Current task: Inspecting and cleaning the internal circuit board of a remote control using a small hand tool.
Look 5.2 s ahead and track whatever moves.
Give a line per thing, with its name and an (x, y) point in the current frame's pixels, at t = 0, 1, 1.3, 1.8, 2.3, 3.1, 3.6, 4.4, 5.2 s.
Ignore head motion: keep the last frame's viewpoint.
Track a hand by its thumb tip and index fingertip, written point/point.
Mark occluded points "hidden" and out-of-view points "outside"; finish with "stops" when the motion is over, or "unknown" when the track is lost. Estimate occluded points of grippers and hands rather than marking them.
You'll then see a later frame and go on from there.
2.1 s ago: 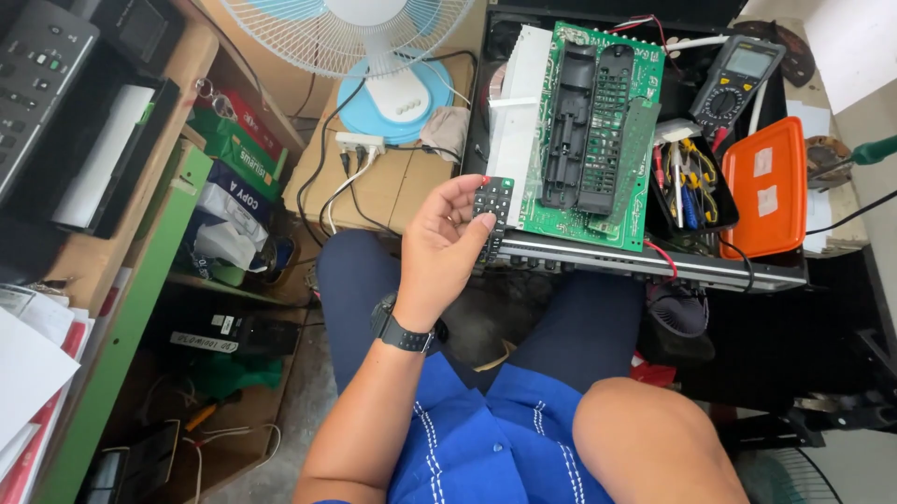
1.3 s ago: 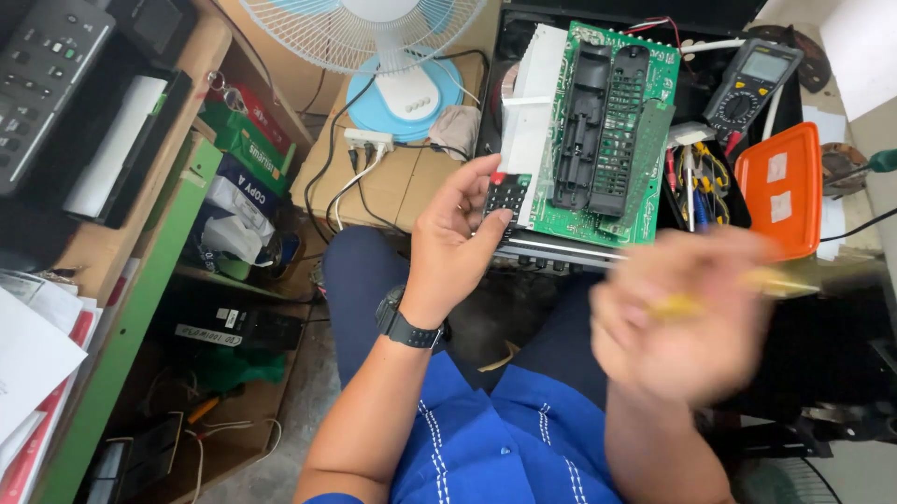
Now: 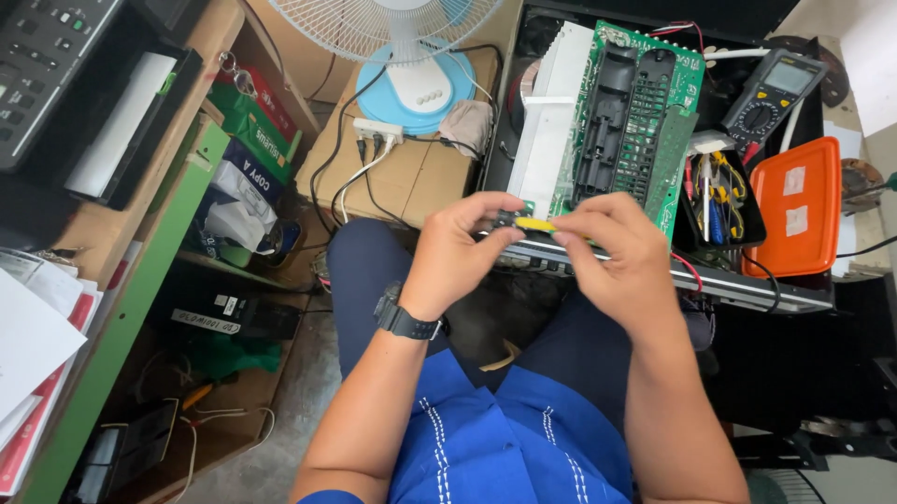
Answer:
small yellow brush: (558, 230) (525, 233) (533, 232) (538, 231) (529, 233) (547, 235) (545, 233) (582, 219) (578, 230)
left hand: (522, 233)/(521, 201) (517, 242)/(518, 213) (513, 242)/(517, 211) (510, 236)/(516, 207) (513, 239)/(518, 204) (504, 243)/(506, 206) (504, 242)/(504, 204) (496, 240)/(495, 201) (505, 247)/(503, 201)
right hand: (558, 227)/(549, 221) (535, 232)/(521, 232) (540, 230)/(528, 232) (543, 230)/(532, 232) (539, 232)/(528, 239) (549, 234)/(539, 242) (552, 231)/(543, 242) (589, 219)/(578, 218) (581, 230)/(572, 226)

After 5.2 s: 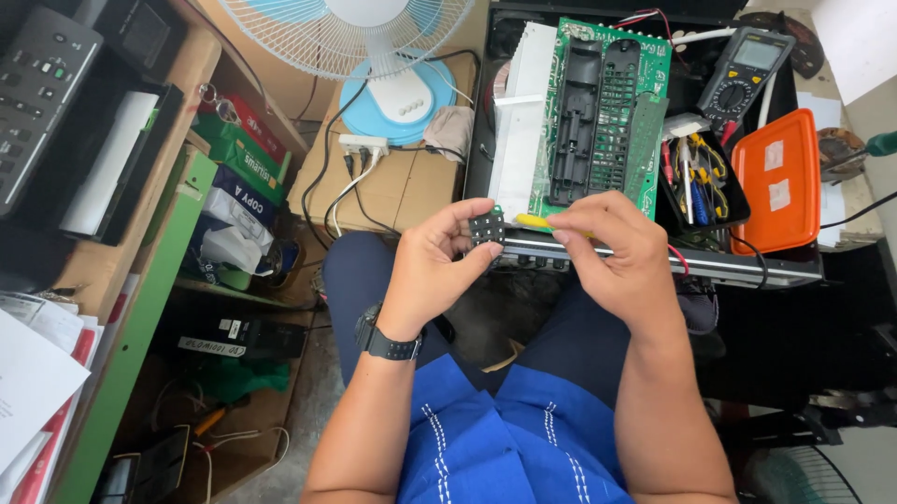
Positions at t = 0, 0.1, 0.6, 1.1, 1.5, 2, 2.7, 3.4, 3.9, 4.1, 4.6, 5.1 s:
black rubber remote keypad: (486, 234) (488, 234) (497, 235) (485, 235) (495, 244) (502, 259) (500, 260) (506, 243) (499, 242) (500, 241) (504, 245) (506, 249)
small yellow brush: (555, 225) (543, 231) (507, 241) (547, 227) (519, 240) (507, 251) (585, 235) (591, 226) (576, 229) (576, 229) (592, 221) (581, 222)
left hand: (489, 248)/(483, 203) (493, 251)/(487, 203) (493, 254)/(491, 205) (483, 253)/(483, 205) (494, 259)/(497, 215) (501, 263)/(511, 221) (501, 269)/(501, 216) (505, 259)/(503, 212) (497, 255)/(499, 217) (494, 256)/(501, 218) (505, 263)/(508, 213) (502, 265)/(511, 222)
right hand: (559, 225)/(548, 222) (549, 232)/(538, 232) (523, 236)/(510, 243) (559, 227)/(546, 232) (533, 237)/(522, 246) (516, 245)/(510, 256) (526, 234)/(525, 206) (523, 228)/(525, 211) (519, 228)/(517, 215) (522, 227)/(518, 212) (519, 225)/(523, 211) (521, 217)/(519, 210)

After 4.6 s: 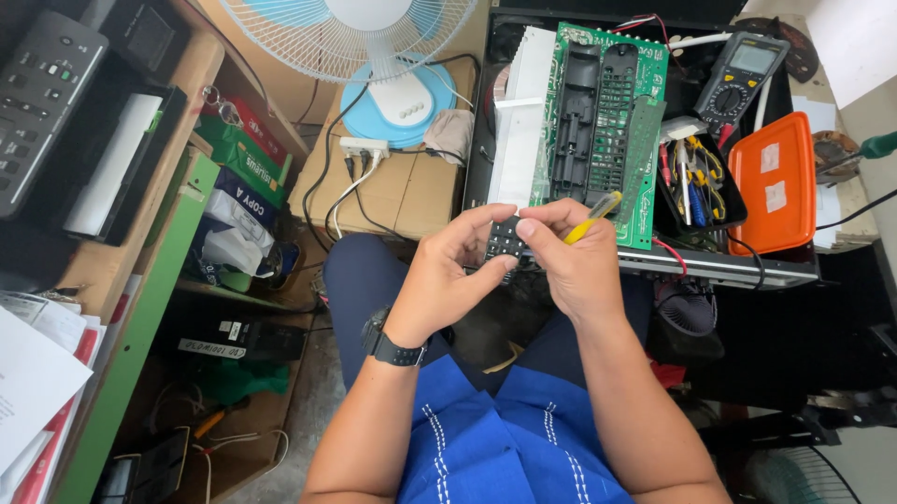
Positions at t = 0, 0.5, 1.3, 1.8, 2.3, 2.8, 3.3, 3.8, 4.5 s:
black rubber remote keypad: (505, 244) (507, 247) (482, 232) (497, 238) (498, 249) stops
small yellow brush: (591, 220) (581, 221) (543, 233) (527, 241) (517, 250) (525, 245) (535, 247) (527, 243) (522, 246)
left hand: (506, 262)/(509, 212) (503, 263)/(512, 220) (490, 241)/(487, 203) (497, 252)/(497, 215) (502, 258)/(512, 224) (507, 256)/(515, 224) (500, 260)/(505, 226) (497, 257)/(502, 224) (506, 261)/(511, 226)
right hand: (519, 224)/(524, 210) (521, 216)/(519, 209) (543, 234)/(526, 221) (538, 242)/(527, 242) (532, 248)/(520, 252) (533, 245)/(519, 251) (539, 245)/(526, 252) (543, 243)/(529, 251) (534, 248)/(519, 252)

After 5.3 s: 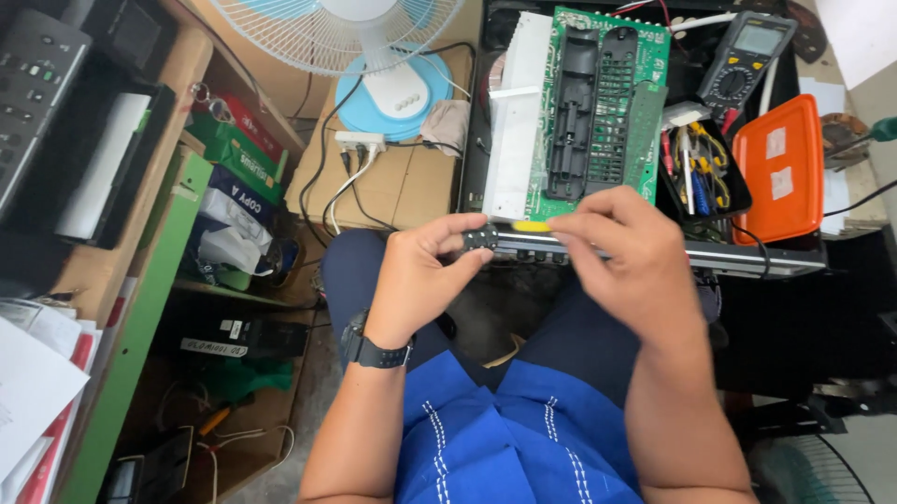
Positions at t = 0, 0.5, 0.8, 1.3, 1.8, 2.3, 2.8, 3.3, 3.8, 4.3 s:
black rubber remote keypad: (481, 242) (492, 253) (489, 262) (488, 255) (491, 262) (471, 265) (477, 264) (491, 293) (489, 304) (494, 304)
small yellow brush: (552, 227) (509, 249) (512, 244) (528, 245) (510, 250) (520, 245) (550, 227) (510, 268) (506, 281) (517, 275)
left hand: (480, 259)/(487, 223) (490, 263)/(495, 227) (490, 262)/(494, 228) (486, 265)/(492, 231) (488, 268)/(493, 230) (473, 265)/(474, 227) (476, 261)/(481, 226) (490, 298)/(510, 272) (500, 311)/(520, 276) (501, 317)/(517, 287)
right hand: (560, 231)/(548, 233) (525, 248)/(515, 251) (520, 247)/(513, 249) (528, 244)/(522, 248) (523, 248)/(513, 252) (526, 246)/(517, 246) (550, 234)/(541, 231) (514, 264)/(511, 270) (516, 272)/(503, 284) (520, 276)/(512, 285)

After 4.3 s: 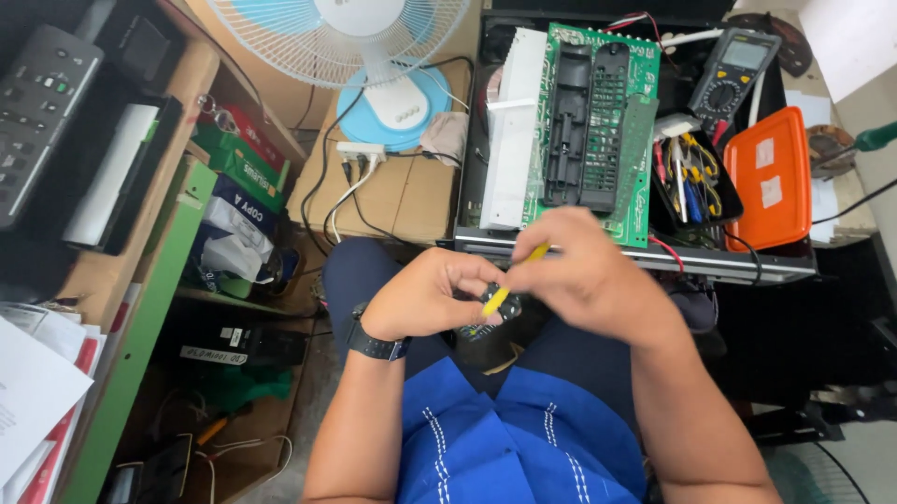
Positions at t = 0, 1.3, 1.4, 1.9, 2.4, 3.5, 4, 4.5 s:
black rubber remote keypad: (492, 308) (489, 305) (490, 308) (496, 290) (500, 289) (495, 301) stops
small yellow brush: (514, 280) (508, 294) (514, 286) (538, 263) (539, 258) (533, 274) (538, 271) (545, 268)
left hand: (499, 321)/(514, 292) (495, 317)/(511, 290) (493, 318)/(509, 290) (496, 306)/(512, 273) (508, 314)/(518, 267) (505, 323)/(516, 286) stops
right hand: (517, 280)/(509, 289) (511, 292)/(504, 304) (518, 280)/(512, 290) (537, 266)/(530, 267) (539, 257)/(532, 260) (529, 279)/(525, 287) (543, 271)/(536, 280) (548, 270)/(541, 280)

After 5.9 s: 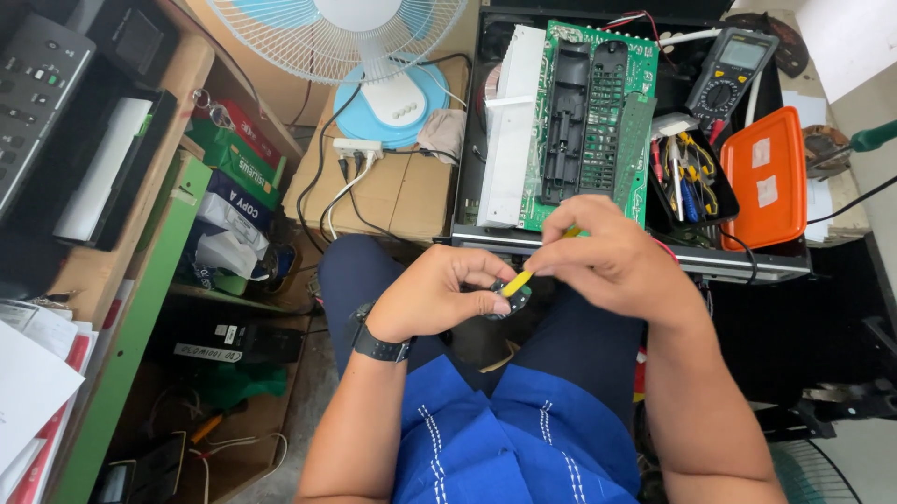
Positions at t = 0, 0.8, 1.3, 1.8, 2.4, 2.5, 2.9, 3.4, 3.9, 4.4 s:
black rubber remote keypad: (507, 298) (507, 302) (498, 275) (491, 261) (491, 269) (492, 262) (504, 265) (500, 261) (489, 264) (477, 263)
small yellow brush: (537, 266) (538, 264) (564, 233) (557, 253) (545, 257) (568, 245) (573, 256) (567, 249) (572, 254) (555, 240)
left hand: (514, 310)/(522, 284) (510, 314)/(519, 289) (504, 288)/(511, 261) (495, 271)/(499, 241) (496, 272)/(501, 243) (494, 272)/(499, 243) (506, 275)/(516, 232) (502, 270)/(509, 240) (521, 279)/(512, 248) (504, 270)/(502, 245)
right hand: (535, 266)/(533, 274) (544, 260)/(542, 269) (572, 232)/(561, 235) (559, 252)/(553, 254) (546, 255)/(542, 254) (567, 247)/(562, 242) (533, 271)/(532, 256) (533, 267)/(538, 249) (529, 271)/(527, 257) (561, 247)/(540, 246)

